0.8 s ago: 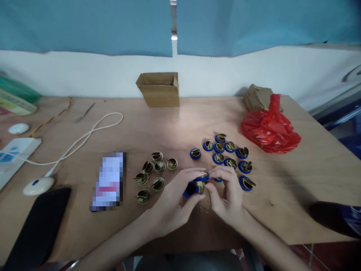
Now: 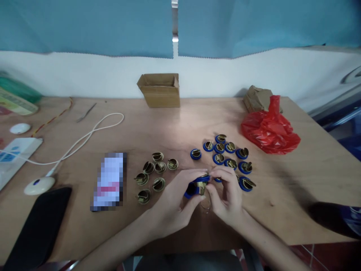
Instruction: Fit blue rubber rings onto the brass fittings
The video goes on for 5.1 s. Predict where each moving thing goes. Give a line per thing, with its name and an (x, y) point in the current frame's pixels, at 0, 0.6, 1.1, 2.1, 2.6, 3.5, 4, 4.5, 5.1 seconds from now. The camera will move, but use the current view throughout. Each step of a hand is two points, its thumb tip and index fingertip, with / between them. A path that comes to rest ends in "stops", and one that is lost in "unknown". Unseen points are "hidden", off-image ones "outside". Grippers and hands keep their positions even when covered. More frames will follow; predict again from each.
brass fitting with flap: (201, 186) (200, 183) (195, 172) (206, 170) (210, 163) (200, 177) (197, 175) (198, 175) (198, 178)
blue rubber ring: (202, 179) (198, 180) (195, 174) (193, 176) (190, 188) stops
left hand: (200, 194)/(207, 176) (198, 191)/(202, 173) (193, 184)/(196, 166) (195, 183)/(195, 162) (191, 192)/(198, 181) (192, 181)/(196, 173) (195, 185)/(197, 164) (196, 186)/(196, 163) (196, 187)/(199, 172)
right hand: (209, 182)/(209, 176) (208, 183)/(207, 185) (216, 185)/(210, 179) (212, 171)/(214, 176) (216, 164)/(219, 170) (204, 185)/(203, 186) (201, 189)/(197, 186) (199, 185)/(203, 193) (200, 190)/(200, 191)

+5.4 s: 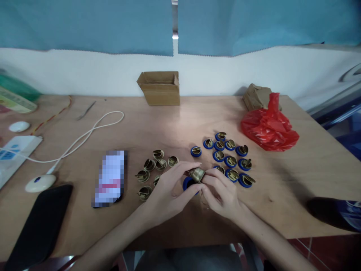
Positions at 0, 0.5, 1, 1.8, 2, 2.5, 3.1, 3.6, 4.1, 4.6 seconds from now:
brass fitting with flap: (197, 175) (202, 178) (202, 179) (173, 148) (174, 148) (169, 151) (170, 153) stops
brass fitting with flap: (219, 170) (219, 170) (219, 170) (219, 170) (219, 170) (219, 170) (219, 170) (215, 167) (200, 174) (201, 177)
blue rubber ring: (218, 171) (218, 171) (218, 171) (218, 171) (218, 171) (218, 171) (218, 171) (214, 169) (198, 170) (200, 174)
thin wire clip: hidden hidden hidden (213, 166) (222, 155) (212, 190) (212, 197) (212, 197) hidden hidden
left hand: (198, 184)/(200, 167) (199, 186)/(205, 171) (198, 187)/(205, 172) (174, 153)/(175, 142) (174, 151)/(176, 142) (174, 151)/(174, 146) (174, 152)/(175, 149) (177, 153)/(180, 148) (198, 180)/(199, 166) (197, 181)/(205, 169)
right hand: (204, 184)/(199, 184) (204, 185)/(209, 196) (205, 186)/(210, 197) (221, 167)/(215, 165) (226, 161)/(222, 155) (213, 187)/(215, 194) (217, 172)/(228, 178) (219, 167)/(226, 177) (209, 179)/(206, 179) (207, 179)/(208, 171)

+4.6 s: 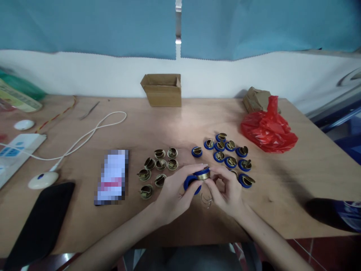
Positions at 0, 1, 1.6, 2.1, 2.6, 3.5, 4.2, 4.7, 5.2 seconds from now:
brass fitting with flap: (202, 175) (203, 178) (203, 175) (202, 170) (201, 173) (199, 168) (200, 161) (206, 155) (201, 157)
blue rubber ring: (201, 172) (202, 176) (204, 178) (202, 178) (201, 178) (202, 177) (199, 173) (195, 176) (192, 184)
left hand: (198, 180)/(206, 167) (199, 182)/(207, 172) (196, 180)/(207, 174) (192, 176)/(197, 174) (191, 177)/(196, 175) (192, 178)/(198, 175) (194, 179)/(198, 176) (192, 173)/(193, 173) (187, 180)/(188, 183)
right hand: (208, 178)/(210, 170) (210, 178)/(208, 176) (208, 180)/(208, 177) (205, 180)/(208, 174) (206, 180)/(208, 174) (219, 170)/(207, 165) (219, 172)/(207, 158) (219, 175)/(212, 154) (214, 177)/(206, 157)

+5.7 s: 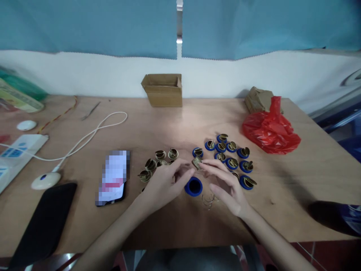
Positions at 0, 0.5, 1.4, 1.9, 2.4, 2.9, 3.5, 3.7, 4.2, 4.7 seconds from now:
brass fitting with flap: (197, 163) (195, 166) (199, 174) (199, 177) (194, 172) (175, 150) (170, 143) (169, 143) stops
brass fitting with flap: (198, 152) (198, 152) (198, 152) (198, 152) (198, 152) (198, 152) (198, 152) (198, 152) (196, 150) (186, 159)
blue rubber ring: (198, 154) (198, 154) (198, 154) (198, 154) (198, 154) (198, 154) (198, 154) (198, 154) (198, 151) (189, 159)
thin wire clip: hidden hidden hidden hidden (212, 189) (218, 163) (212, 202) (212, 204) (212, 204) hidden
left hand: (191, 172)/(193, 170) (191, 167)/(196, 162) (200, 181)/(200, 168) (199, 184)/(203, 169) (193, 174)/(199, 167) (177, 152)/(177, 145) (172, 143)/(168, 143) (187, 143)/(183, 141) (197, 149)/(196, 145) (189, 162)/(192, 152)
right hand: (209, 186)/(200, 166) (204, 192)/(194, 179) (204, 185)/(202, 182) (203, 188)/(204, 196) (212, 192)/(214, 201) (226, 166)/(217, 162) (218, 198)/(213, 203) (221, 194)/(214, 194) (212, 164)/(209, 168) (196, 165)/(194, 162)

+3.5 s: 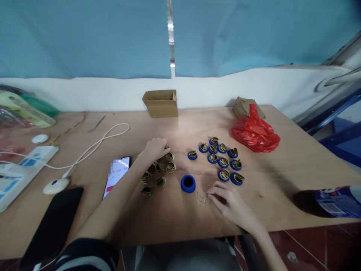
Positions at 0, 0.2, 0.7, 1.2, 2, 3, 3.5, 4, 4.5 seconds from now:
brass fitting with flap: (192, 154) (192, 154) (190, 152) (180, 157) (182, 165) (185, 170) (189, 166) (186, 166) (186, 169)
blue rubber ring: (192, 156) (192, 156) (192, 153) (182, 157) (181, 162) (184, 167) (188, 167) (185, 169) (185, 173)
left hand: (170, 148)/(166, 148) (182, 147)/(179, 145) (191, 151)/(191, 148) (182, 160)/(185, 152) (185, 171)/(187, 159) (187, 174)/(192, 162) (180, 177)/(188, 171) (179, 172)/(180, 169) (183, 178)/(183, 173)
right hand: (210, 193)/(206, 198) (214, 190)/(208, 191) (203, 163)/(201, 167) (188, 163)/(187, 160) (192, 169)/(187, 160) (194, 169)/(190, 163) (195, 173)/(189, 168) (190, 174)/(187, 167) (191, 175)/(190, 169)

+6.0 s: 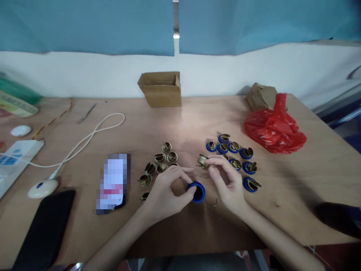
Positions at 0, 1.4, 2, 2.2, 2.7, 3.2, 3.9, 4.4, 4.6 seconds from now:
brass fitting with flap: (204, 161) (190, 169) (199, 181) (198, 185) (198, 181) (196, 182) (198, 184) stops
left hand: (193, 185)/(192, 186) (186, 174)/(189, 162) (198, 192)/(197, 173) (200, 193)/(201, 175) (195, 188)/(198, 177) (193, 188)/(199, 176) (195, 194)/(203, 177) stops
right hand: (212, 168)/(205, 164) (203, 195)/(192, 189) (207, 180)/(202, 174) (206, 183)/(200, 175) (206, 181)/(201, 169) (204, 182)/(205, 191) (203, 186)/(213, 198) stops

